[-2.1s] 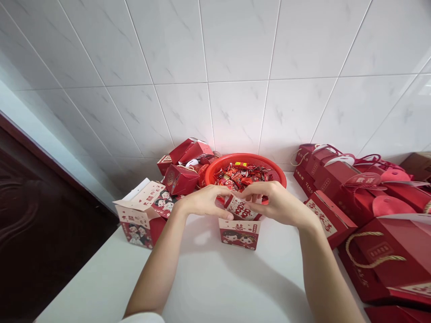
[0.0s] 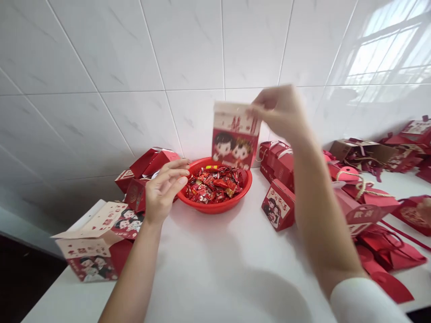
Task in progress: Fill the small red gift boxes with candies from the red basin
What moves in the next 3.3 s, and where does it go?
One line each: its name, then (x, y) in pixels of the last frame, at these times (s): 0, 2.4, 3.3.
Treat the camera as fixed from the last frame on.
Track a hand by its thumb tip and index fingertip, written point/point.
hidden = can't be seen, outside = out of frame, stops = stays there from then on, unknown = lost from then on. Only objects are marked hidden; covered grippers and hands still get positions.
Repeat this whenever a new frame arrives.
red and cream gift box with cartoon couple in red: (235, 136) (336, 163) (336, 163)
red and cream gift box with bride and groom: (91, 249) (140, 256) (215, 230)
left hand: (187, 179)/(189, 175) (139, 223)/(112, 233) (211, 223)/(205, 229)
right hand: (248, 111)/(250, 115) (198, 194)/(200, 196) (216, 207)/(223, 210)

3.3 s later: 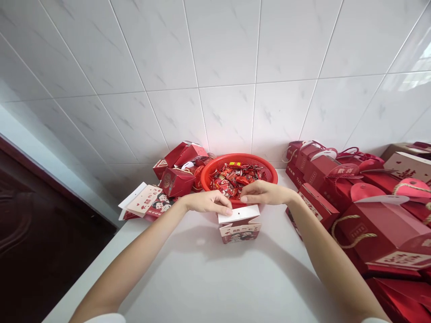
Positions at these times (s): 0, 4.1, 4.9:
left hand: (235, 218)/(228, 222) (237, 200)/(234, 201) (230, 182)/(231, 184)

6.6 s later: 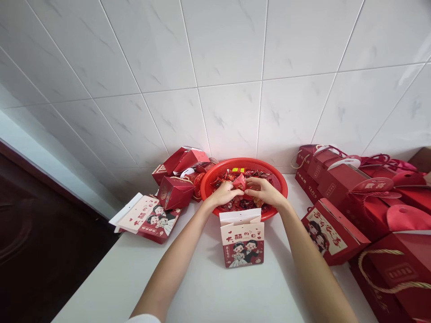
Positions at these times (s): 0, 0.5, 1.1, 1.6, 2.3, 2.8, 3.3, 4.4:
bunch of red wrapped candies: (240, 183) (246, 183) (245, 181) (243, 181) (259, 173) stops
left hand: (244, 192)/(242, 196) (238, 183)/(242, 175) (244, 183)/(244, 180) (242, 182)/(243, 179) (216, 190)/(226, 189) (224, 192)/(225, 194) (226, 214)/(226, 210) (234, 181)/(241, 175)
right hand: (243, 191)/(241, 185) (247, 181)/(247, 176) (249, 189)/(246, 178) (248, 188)/(244, 177) (255, 175)/(256, 174) stops

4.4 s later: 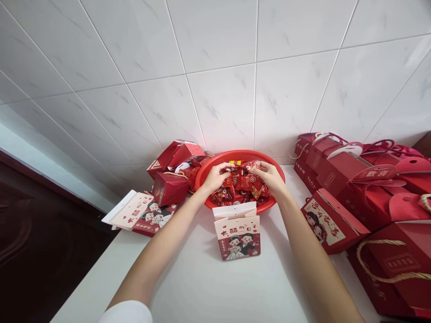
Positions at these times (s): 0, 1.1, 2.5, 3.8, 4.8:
left hand: (229, 174)/(236, 167) (228, 189)/(231, 180) (238, 186)/(241, 175) (239, 171)/(241, 163) (236, 157)/(238, 162)
right hand: (247, 169)/(248, 168) (247, 171)/(246, 170) (248, 169)/(249, 168) (251, 165)/(251, 167) (251, 163)/(247, 158)

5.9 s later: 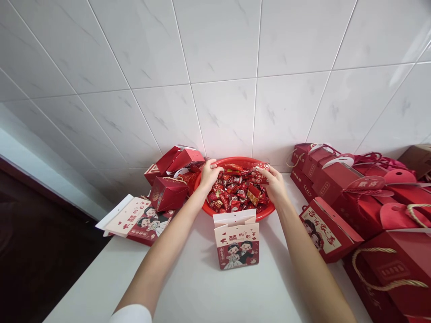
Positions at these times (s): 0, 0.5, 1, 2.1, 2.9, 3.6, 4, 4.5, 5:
left hand: (223, 169)/(221, 163) (234, 197)/(233, 189) (232, 189)/(238, 188) (233, 200)/(234, 197) (240, 178)/(244, 172) (235, 181)/(243, 174) (235, 181)/(242, 178) (238, 184)/(241, 181) (234, 177)/(237, 175)

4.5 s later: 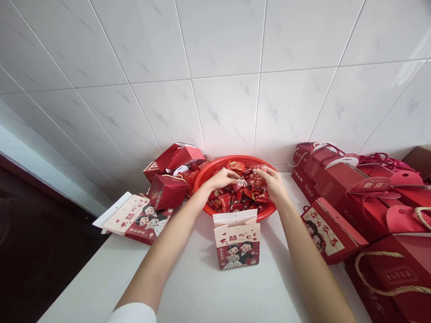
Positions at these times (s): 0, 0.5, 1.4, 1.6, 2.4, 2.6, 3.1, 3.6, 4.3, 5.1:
bunch of red wrapped candies: (260, 170) (261, 172) (262, 175) (260, 173) (257, 174) (255, 173) (253, 173) (247, 172) (270, 162) (271, 162)
small orange-red candy: hidden hidden hidden hidden hidden (230, 171) (231, 172) (228, 170) (246, 197) hidden
left hand: (238, 183)/(242, 180) (235, 176)/(238, 174) (227, 184)/(228, 184) (223, 177)/(225, 181) (230, 187)/(226, 184) (236, 177)/(232, 175) (239, 179)/(237, 174) (236, 178)/(233, 169) (254, 205)/(253, 207) (243, 194)/(258, 199)
right hand: (255, 169)/(255, 171) (260, 168)/(260, 168) (261, 171)/(262, 170) (259, 170)/(260, 170) (257, 171)/(258, 172) (255, 171)/(255, 171) (249, 176)/(250, 173) (243, 178)/(243, 168) (266, 167)/(269, 158) (266, 166)/(269, 157)

